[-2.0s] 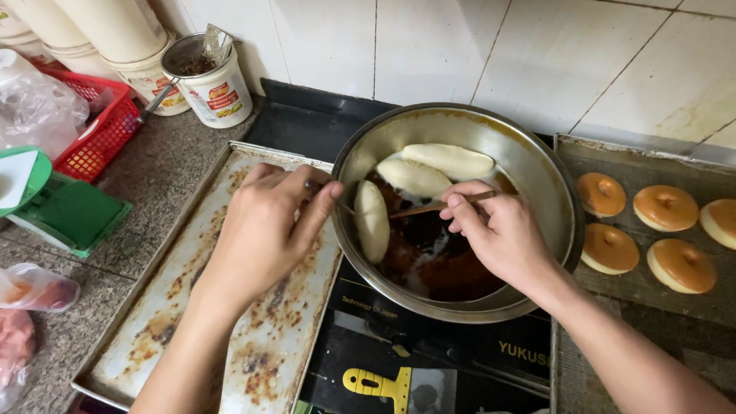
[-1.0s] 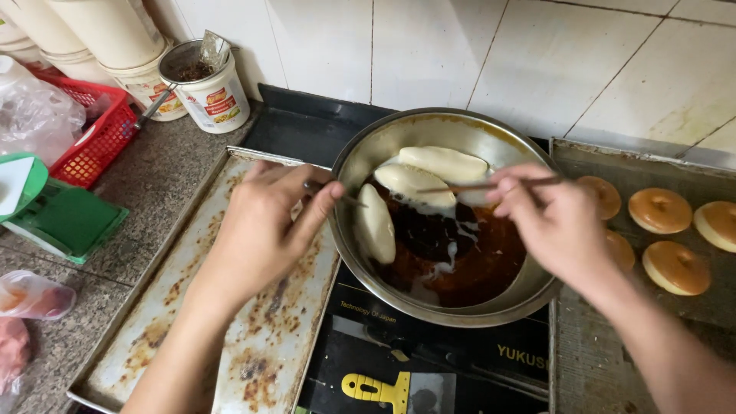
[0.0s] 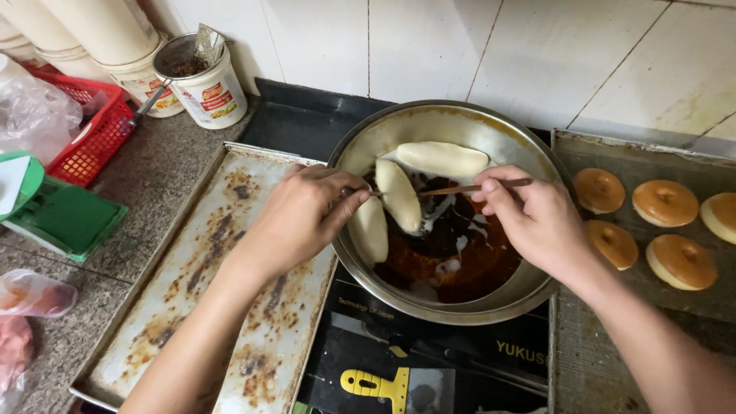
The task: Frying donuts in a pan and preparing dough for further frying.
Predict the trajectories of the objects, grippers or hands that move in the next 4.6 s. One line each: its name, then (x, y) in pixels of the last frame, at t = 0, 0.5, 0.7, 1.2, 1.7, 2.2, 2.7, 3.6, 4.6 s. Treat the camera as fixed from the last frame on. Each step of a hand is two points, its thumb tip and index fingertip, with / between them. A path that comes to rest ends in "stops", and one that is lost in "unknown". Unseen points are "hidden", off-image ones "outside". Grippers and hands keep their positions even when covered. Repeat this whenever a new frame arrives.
oblong dough piece: (398, 195) (399, 203) (395, 204) (389, 206) (387, 208) (383, 211) (389, 212) (396, 213) (424, 244)
wooden chopstick: (474, 187) (473, 188) (471, 189) (463, 193) (461, 195) (457, 196) (459, 199) (466, 199) (539, 186)
wooden chopstick: (366, 193) (362, 185) (356, 183) (345, 187) (350, 194) (350, 195) (360, 201) (360, 199) (335, 182)
left hand: (363, 198)/(360, 196) (353, 189)/(351, 184) (347, 185)/(347, 181) (336, 183)/(333, 184) (342, 193)/(341, 190) (345, 191)/(341, 193) (359, 194)/(354, 195) (353, 199)/(351, 195) (328, 183)/(331, 176)
right hand: (490, 186)/(474, 187) (489, 188)/(473, 189) (489, 188)/(473, 189) (482, 191)/(465, 192) (480, 194)/(463, 195) (477, 195)/(461, 196) (481, 200)/(465, 199) (487, 200)/(471, 196) (563, 192)/(552, 175)

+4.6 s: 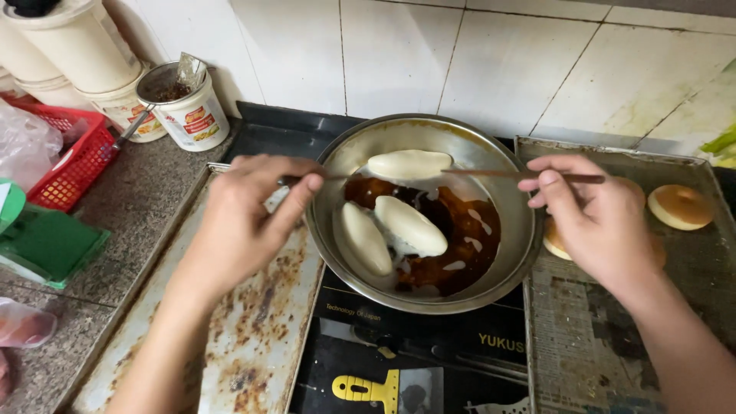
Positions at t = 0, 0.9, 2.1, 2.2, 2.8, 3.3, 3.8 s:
wooden chopstick: (522, 175) hidden (269, 303) (279, 293) (335, 260) (346, 240) hidden
wooden chopstick: (322, 177) hidden (264, 304) (275, 294) (331, 260) (342, 242) hidden
left hand: (318, 180)/(320, 175) (305, 238)/(309, 221) (308, 330)/(301, 309) (308, 319)/(305, 303) (346, 278)/(342, 269) outside outside
right hand: (547, 180)/(536, 164) (523, 219)/(510, 206) (338, 339)/(309, 290) (347, 338)/(327, 286) (465, 328)/(466, 289) (354, 313)/(341, 283) outside

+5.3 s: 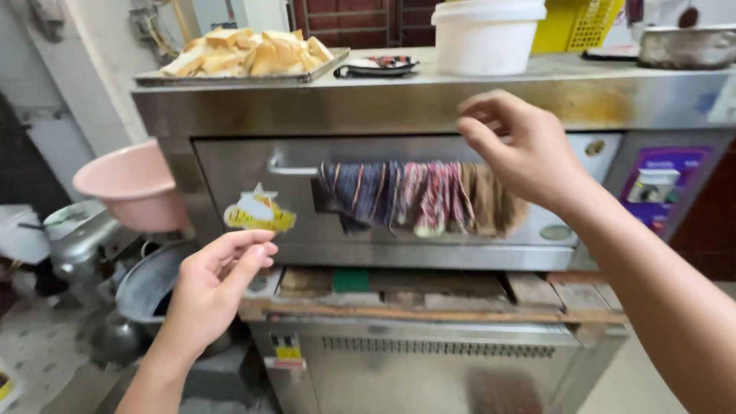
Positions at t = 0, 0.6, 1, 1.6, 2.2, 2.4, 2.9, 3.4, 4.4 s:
red and black pliers: (389, 61) (398, 65) (451, 24) (554, 169) (630, 231) (625, 231) (545, 224) (511, 238) (521, 212)
black-edged pot holder: (374, 68) (374, 68) (396, 83) (254, 190) (289, 198) (294, 199) (289, 300) (294, 351) (298, 214)
steel oven door: (403, 193) (403, 193) (403, 193) (403, 193) (396, 209) (393, 205) (397, 261) (402, 290) (400, 216)
left hand: (259, 255)/(270, 238) (355, 80)/(359, 63) (376, 99)/(395, 80) (248, 198)/(242, 187) (271, 186)/(280, 177) (278, 189)/(289, 178) (281, 289)/(284, 271) (287, 333)/(289, 318) (296, 199)/(300, 189)
right hand: (466, 128)/(466, 115) (400, 71)/(421, 79) (480, 30)/(478, 54) (564, 195)/(543, 209) (649, 253)/(619, 264) (650, 250)/(617, 272) (591, 233)/(563, 269) (543, 234)/(520, 270) (567, 218)/(536, 256)

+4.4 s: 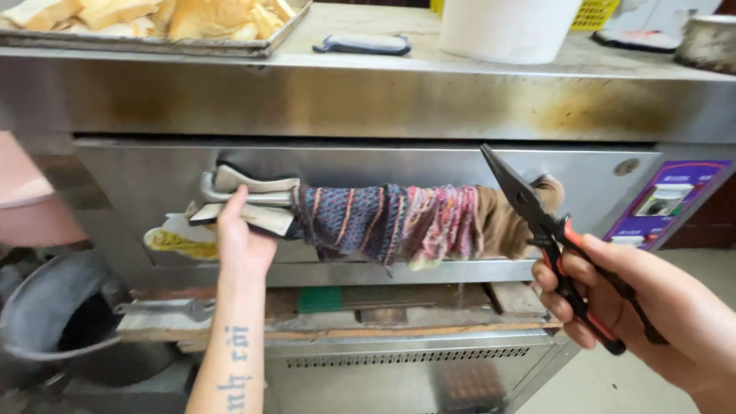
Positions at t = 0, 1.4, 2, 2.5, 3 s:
red and black pliers: (554, 236) (522, 85) (360, 36) (330, 20) hidden
black-edged pot holder: (248, 201) (357, 56) (357, 56) (357, 56) hidden
left hand: (244, 190)/(249, 175) (380, 4)/outside (276, 152)/(282, 122) (481, 282)/(498, 269) outside
right hand: (585, 229)/(547, 272) (521, 114)/(506, 165) (353, 43)/(378, 44) (629, 242)/(661, 210) unknown

